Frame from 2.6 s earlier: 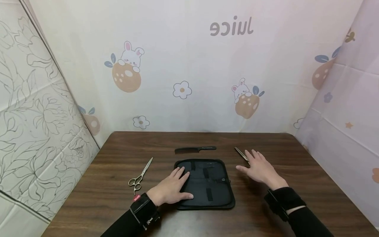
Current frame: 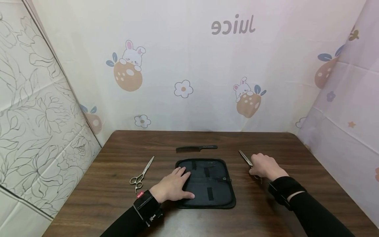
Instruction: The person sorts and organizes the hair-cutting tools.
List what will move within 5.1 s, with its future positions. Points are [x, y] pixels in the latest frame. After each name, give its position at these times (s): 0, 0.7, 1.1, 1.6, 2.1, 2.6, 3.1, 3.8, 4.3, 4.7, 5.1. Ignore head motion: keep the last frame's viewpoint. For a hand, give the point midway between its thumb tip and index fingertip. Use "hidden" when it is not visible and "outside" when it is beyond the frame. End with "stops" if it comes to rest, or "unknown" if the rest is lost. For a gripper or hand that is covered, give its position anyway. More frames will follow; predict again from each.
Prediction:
silver thinning shears: [251, 164] [246, 168] [242, 169] [238, 169] [233, 167] [229, 167] [223, 168] [217, 165] [213, 166] [211, 164] [208, 165]
right hand: [260, 171] [256, 174] [251, 175] [247, 174] [242, 172] [238, 172] [231, 172] [225, 170] [221, 170] [218, 169] [215, 170]

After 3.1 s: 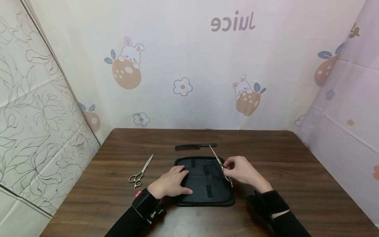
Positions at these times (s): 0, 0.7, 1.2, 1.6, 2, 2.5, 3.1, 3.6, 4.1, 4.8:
silver thinning shears: [222, 166] [216, 164] [213, 164] [210, 163] [207, 163] [203, 165] [202, 164] [200, 162] [194, 160] [192, 159]
right hand: [230, 170] [224, 168] [220, 168] [217, 167] [214, 168] [210, 170] [209, 170] [208, 168] [213, 170] [218, 181]

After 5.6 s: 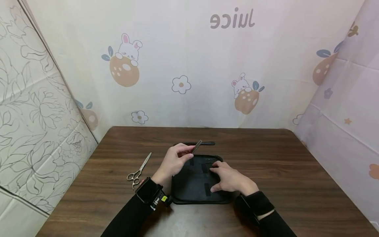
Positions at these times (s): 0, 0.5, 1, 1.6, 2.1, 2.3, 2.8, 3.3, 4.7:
silver thinning shears: [189, 156] [186, 156] [181, 157] [176, 158] [172, 159] [172, 160] [172, 160] [172, 160] [178, 160]
left hand: [200, 152] [197, 154] [192, 155] [187, 157] [184, 159] [183, 160] [183, 161] [183, 162] [189, 162]

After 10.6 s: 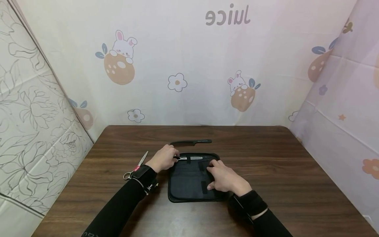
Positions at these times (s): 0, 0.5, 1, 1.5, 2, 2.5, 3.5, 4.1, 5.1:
silver thinning shears: [185, 158] [185, 158] [187, 159] [191, 158] stops
left hand: [184, 160] [184, 161] [187, 160] [191, 160] [193, 160] [193, 160] [182, 158] [159, 160] [142, 176]

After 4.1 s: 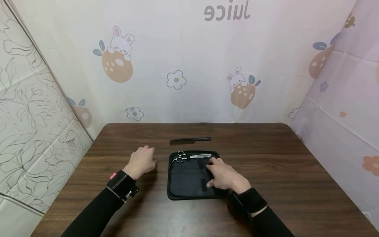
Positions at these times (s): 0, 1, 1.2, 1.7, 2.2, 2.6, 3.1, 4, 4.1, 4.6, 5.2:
silver pointed hair scissors: hidden [136, 166] [136, 166] [137, 166] [139, 167] [142, 167] [152, 163] [177, 154] [180, 154] [187, 153] [194, 154]
left hand: [159, 158] [141, 174] [139, 174] [139, 173] [141, 174] [143, 174] [155, 169] [180, 160] [183, 160] [191, 160] [199, 158]

